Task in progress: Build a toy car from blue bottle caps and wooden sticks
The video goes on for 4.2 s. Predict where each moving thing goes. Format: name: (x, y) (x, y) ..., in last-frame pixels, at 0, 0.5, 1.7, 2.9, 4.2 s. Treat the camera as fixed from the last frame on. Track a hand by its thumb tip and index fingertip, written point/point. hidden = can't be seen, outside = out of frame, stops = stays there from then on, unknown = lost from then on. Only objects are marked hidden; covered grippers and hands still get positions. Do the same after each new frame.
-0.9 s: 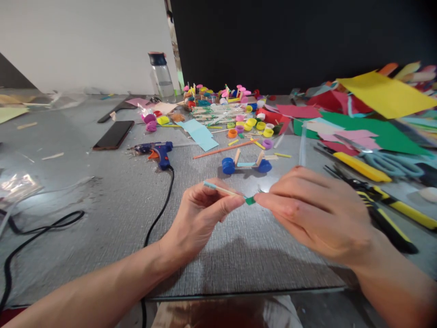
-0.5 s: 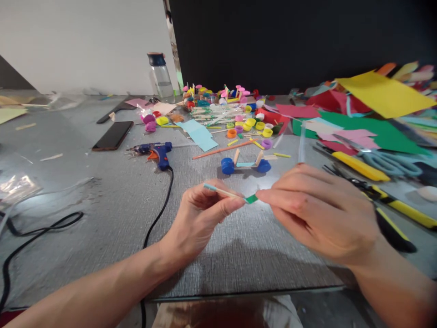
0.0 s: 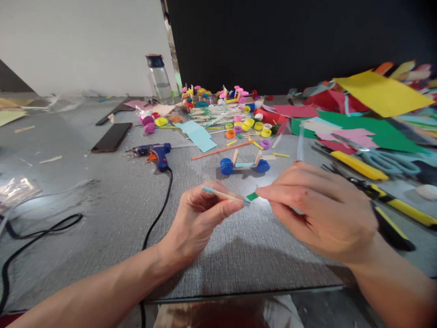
wooden stick with light blue paper: (225, 195) (224, 195) (219, 189) (225, 202) (224, 208)
small green paper strip: (252, 196) (252, 203) (286, 180) (304, 168) (304, 168)
left hand: (247, 201)/(241, 213) (247, 201)/(240, 215) (239, 193)/(231, 208) (247, 214)/(243, 201) (250, 214)/(248, 218)
right hand: (272, 196)/(261, 201) (271, 203)/(260, 207) (302, 186)/(292, 185) (254, 208)/(259, 214) (257, 213)/(260, 223)

